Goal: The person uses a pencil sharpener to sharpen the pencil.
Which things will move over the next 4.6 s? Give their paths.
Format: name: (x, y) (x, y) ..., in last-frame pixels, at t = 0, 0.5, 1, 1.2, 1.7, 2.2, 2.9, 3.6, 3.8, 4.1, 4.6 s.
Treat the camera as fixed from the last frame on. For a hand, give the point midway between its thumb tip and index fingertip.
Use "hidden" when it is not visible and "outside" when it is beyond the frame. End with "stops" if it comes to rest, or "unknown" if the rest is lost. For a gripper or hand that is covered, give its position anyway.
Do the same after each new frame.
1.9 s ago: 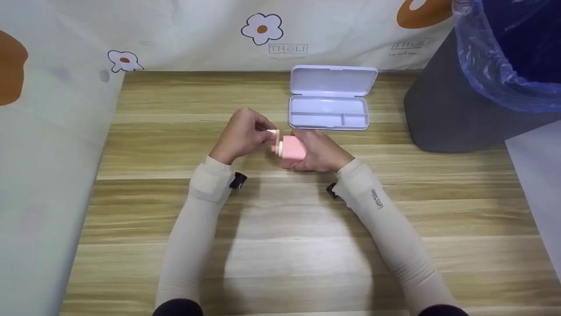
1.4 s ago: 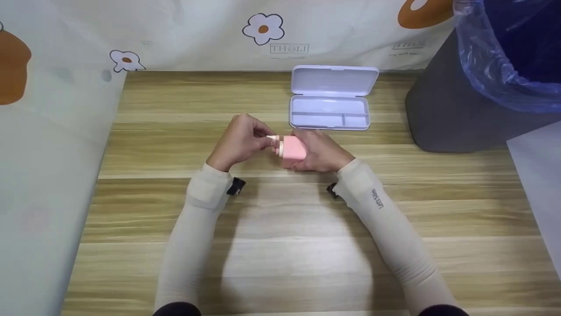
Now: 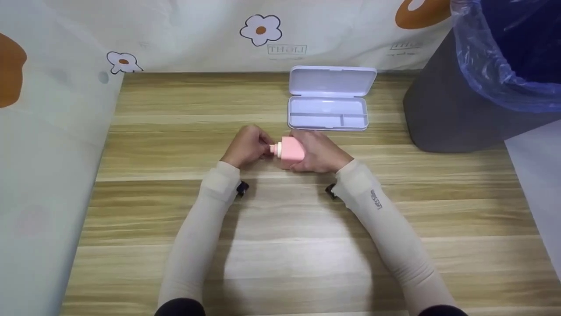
left hand: (269, 151) (270, 140) (270, 139) (270, 147) (268, 173) (269, 171) (273, 158) (290, 152) stops
right hand: (285, 160) (285, 159) (285, 160) (285, 159) (287, 159) (285, 160) (286, 158) (307, 157) (313, 159) stops

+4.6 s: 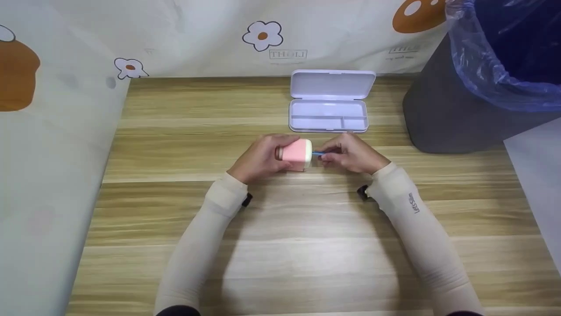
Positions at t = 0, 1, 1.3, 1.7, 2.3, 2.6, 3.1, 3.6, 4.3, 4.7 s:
blue pencil: (321, 154) (322, 155) (325, 155) (331, 153) (343, 140) (348, 135) (344, 116) (329, 106) stops
right hand: (315, 160) (323, 161) (325, 162) (335, 160) (348, 147) (349, 143) (347, 122) (333, 111) stops

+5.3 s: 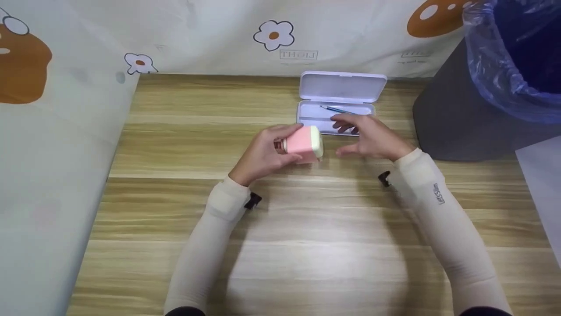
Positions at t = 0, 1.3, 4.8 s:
right hand: (330, 137) (317, 149) unknown

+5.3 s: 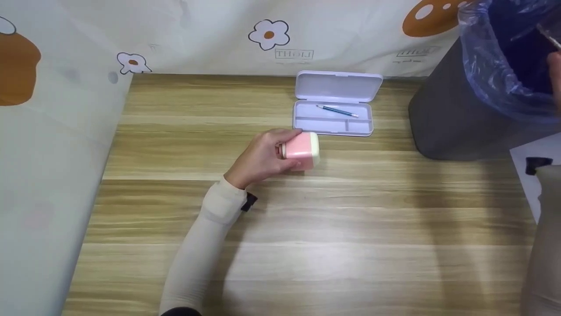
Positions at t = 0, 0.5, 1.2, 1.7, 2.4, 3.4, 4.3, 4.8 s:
pink hand-crank pencil sharpener: (301, 148) (300, 147) (302, 146) (304, 145) (302, 145) (307, 147) (309, 150) (312, 152)
clear orange shavings drawer: hidden (529, 48) (361, 141) (338, 153) (336, 154) (330, 155) (316, 168) hidden
left hand: (297, 150) (297, 149) (297, 147) (298, 147) (297, 146) (303, 148) (306, 150) (310, 153)

